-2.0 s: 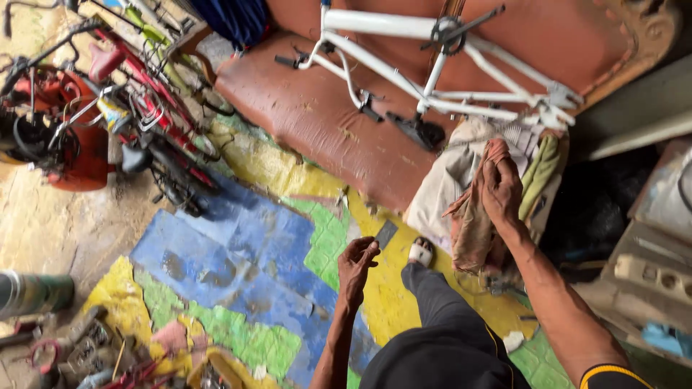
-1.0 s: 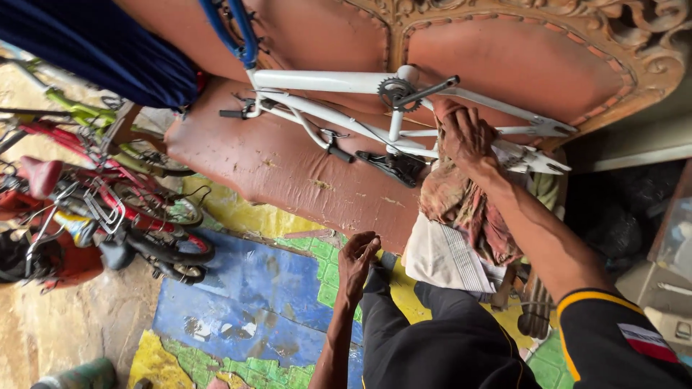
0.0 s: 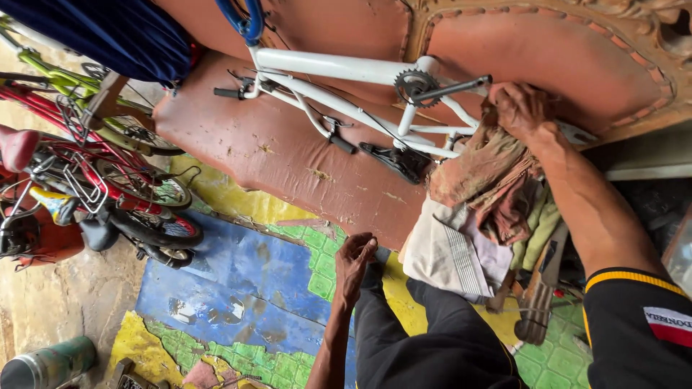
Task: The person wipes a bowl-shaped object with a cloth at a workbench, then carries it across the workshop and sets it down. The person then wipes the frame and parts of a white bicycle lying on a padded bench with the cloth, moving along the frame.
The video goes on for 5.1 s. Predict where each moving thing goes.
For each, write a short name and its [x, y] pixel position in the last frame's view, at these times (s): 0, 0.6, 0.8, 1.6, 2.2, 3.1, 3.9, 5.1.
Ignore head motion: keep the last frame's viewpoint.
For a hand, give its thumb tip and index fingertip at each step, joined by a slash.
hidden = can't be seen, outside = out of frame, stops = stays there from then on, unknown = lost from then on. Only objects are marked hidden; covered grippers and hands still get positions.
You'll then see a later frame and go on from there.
stained pink cloth: [487, 173] [481, 174] [482, 170] [480, 171] [398, 121] [373, 130] [369, 126] [295, 108]
left hand: [373, 240]/[372, 235] [364, 253]/[363, 248] [359, 252]/[358, 247] [371, 244]/[369, 239] [362, 227]/[364, 222] [292, 206]/[298, 205] [275, 206]/[281, 205] [256, 214]/[261, 214]
right hand: [492, 87]/[493, 90] [476, 76]/[473, 85] [472, 80]/[475, 86] [481, 74]/[475, 80] [400, 133]/[400, 132] [346, 82]/[349, 75] [347, 90]/[356, 77] [250, 78]/[254, 51]

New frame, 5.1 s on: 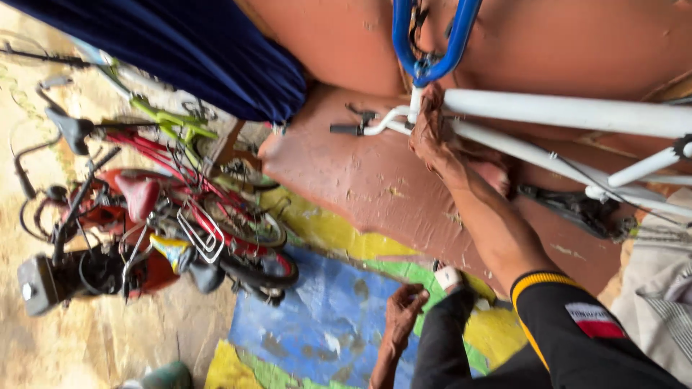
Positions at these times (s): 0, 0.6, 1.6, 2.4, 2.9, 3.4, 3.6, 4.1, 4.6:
stained pink cloth: [476, 164] [492, 175] [526, 186] [630, 205] [640, 219] [663, 217] [672, 214] [668, 216] outside
left hand: [426, 294]/[422, 288] [456, 294]/[451, 285] [464, 295]/[459, 286] [511, 300]/[503, 288] [537, 304]/[527, 294] [573, 303]/[557, 287] [578, 305]/[560, 289] [591, 309]/[571, 291] [604, 315]/[579, 296]
right hand: [414, 129]/[423, 98] [509, 124]/[517, 102] [577, 118]/[576, 102] outside outside outside outside outside outside

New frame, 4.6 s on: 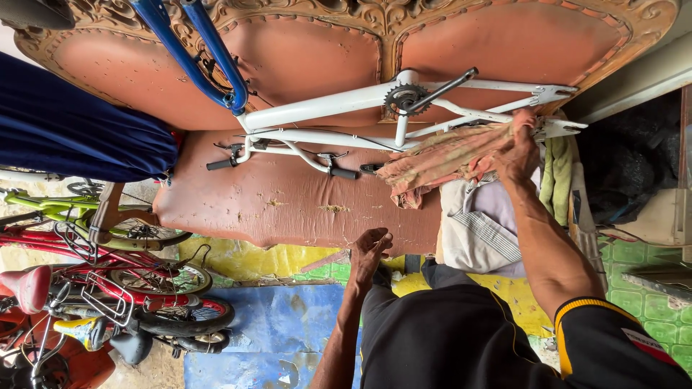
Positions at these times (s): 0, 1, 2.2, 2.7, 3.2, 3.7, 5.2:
stained pink cloth: [449, 158] [456, 166] [477, 174] [472, 177] [471, 179] [442, 184] [395, 180]
left hand: [390, 235]/[386, 230] [405, 240]/[401, 235] [419, 237]/[413, 233] [436, 233]/[429, 229] [439, 234]/[431, 230] [424, 230]/[418, 226] [356, 221]/[358, 224]
right hand: [504, 142]/[517, 125] [513, 122]/[512, 116] [547, 140]/[556, 130] [553, 140]/[561, 134] [526, 153]/[533, 151] [451, 161]/[461, 145] [381, 172]/[383, 155]

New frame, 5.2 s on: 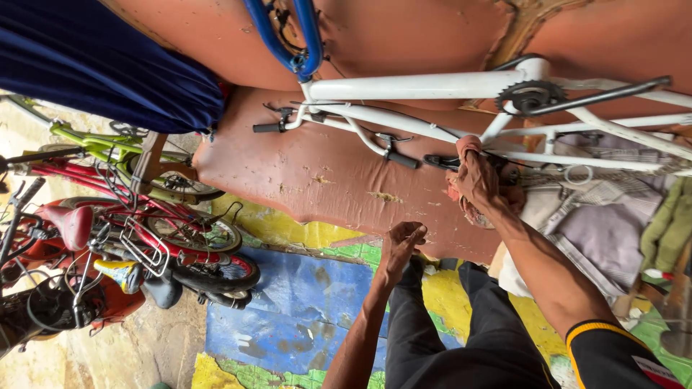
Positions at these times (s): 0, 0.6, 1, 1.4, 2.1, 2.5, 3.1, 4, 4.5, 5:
stained pink cloth: [476, 184] [451, 179] [419, 163] [416, 165] [426, 177] [425, 178] [427, 171] [423, 175] [407, 188] [322, 189]
left hand: [424, 227]/[422, 227] [373, 231]/[375, 230] [363, 233]/[365, 233] [373, 233]/[376, 233] [398, 237]/[398, 236] [396, 238]/[397, 237] [387, 230]/[389, 229] [350, 234]/[356, 229] [337, 224]/[344, 215] [314, 210]/[324, 189]
right hand: [460, 172]/[467, 151] [388, 149]/[399, 125] [346, 133]/[348, 111] [375, 133]/[373, 114] [438, 154]/[441, 139] [401, 153]/[431, 138] [421, 104]/[425, 88] [398, 120]/[408, 94] [392, 167]/[410, 127] [300, 209]/[324, 183]

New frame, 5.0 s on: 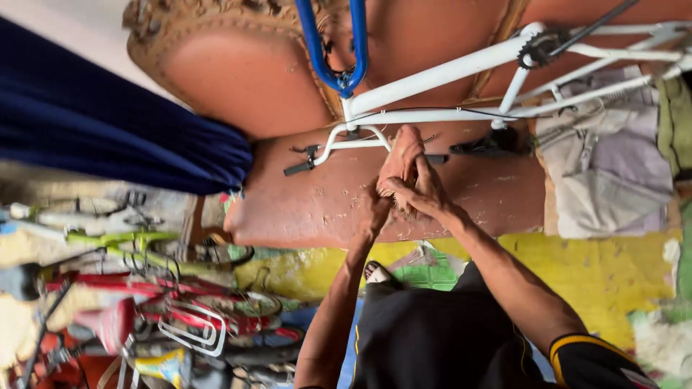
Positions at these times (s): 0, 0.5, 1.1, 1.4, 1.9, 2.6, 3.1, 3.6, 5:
stained pink cloth: [400, 168] [384, 144] [367, 64] [367, 72] [368, 94] [382, 119] [400, 136] [451, 145] [390, 168]
white bicycle frame with blue fork: [449, 81] [449, 81] [449, 81] [449, 81] [460, 95] [474, 123] [488, 123] [423, 151] [491, 161]
left hand: [391, 196]/[393, 175] [392, 162]/[390, 144] [336, 145]/[331, 137] [315, 142]/[313, 137] [305, 79]/[285, 63] [350, 88]/[341, 100] [341, 107]/[337, 120] [351, 131]/[345, 136] [427, 241]/[412, 244]
right hand: [391, 184]/[407, 154] [397, 119]/[398, 123] outside outside [351, 32]/[357, 16] [376, 95]/[388, 64] [412, 113]/[432, 91] [462, 130]/[466, 125] [401, 192]/[383, 186]

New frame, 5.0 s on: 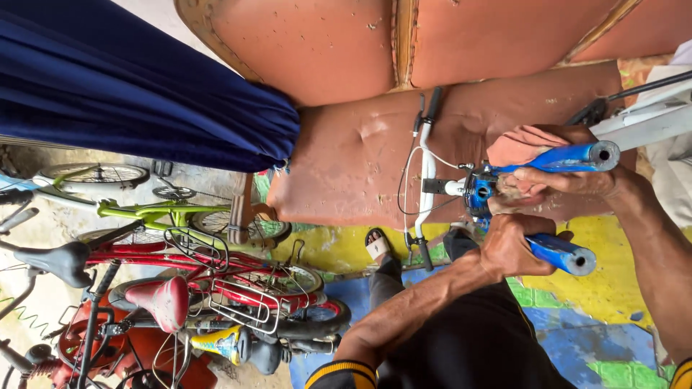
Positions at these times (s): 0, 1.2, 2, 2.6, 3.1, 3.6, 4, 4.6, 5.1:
stained pink cloth: [524, 157] [554, 16] [493, 118] [494, 153] [474, 162] [470, 157] [476, 172] [418, 158] [375, 112]
white bicycle frame with blue fork: [605, 140] [580, 89] [592, 95] [614, 96] [609, 99] [608, 101] [589, 101] [589, 101] [591, 95]
left hand: [565, 247]/[541, 248] [526, 90]/[519, 78] [478, 141]/[477, 100] [504, 100]/[496, 96] [509, 89]/[495, 95] [513, 91]/[496, 95] [484, 111]/[472, 106] [385, 140]/[394, 138] [331, 85]/[352, 66]
right hand: [532, 185]/[517, 180] [557, 10]/[553, 7] [490, 109]/[505, 92] [519, 125]/[524, 99] [479, 115]/[490, 102] [489, 121]/[488, 104] [481, 167]/[480, 162] [440, 139]/[458, 116] [496, 114]/[535, 78]

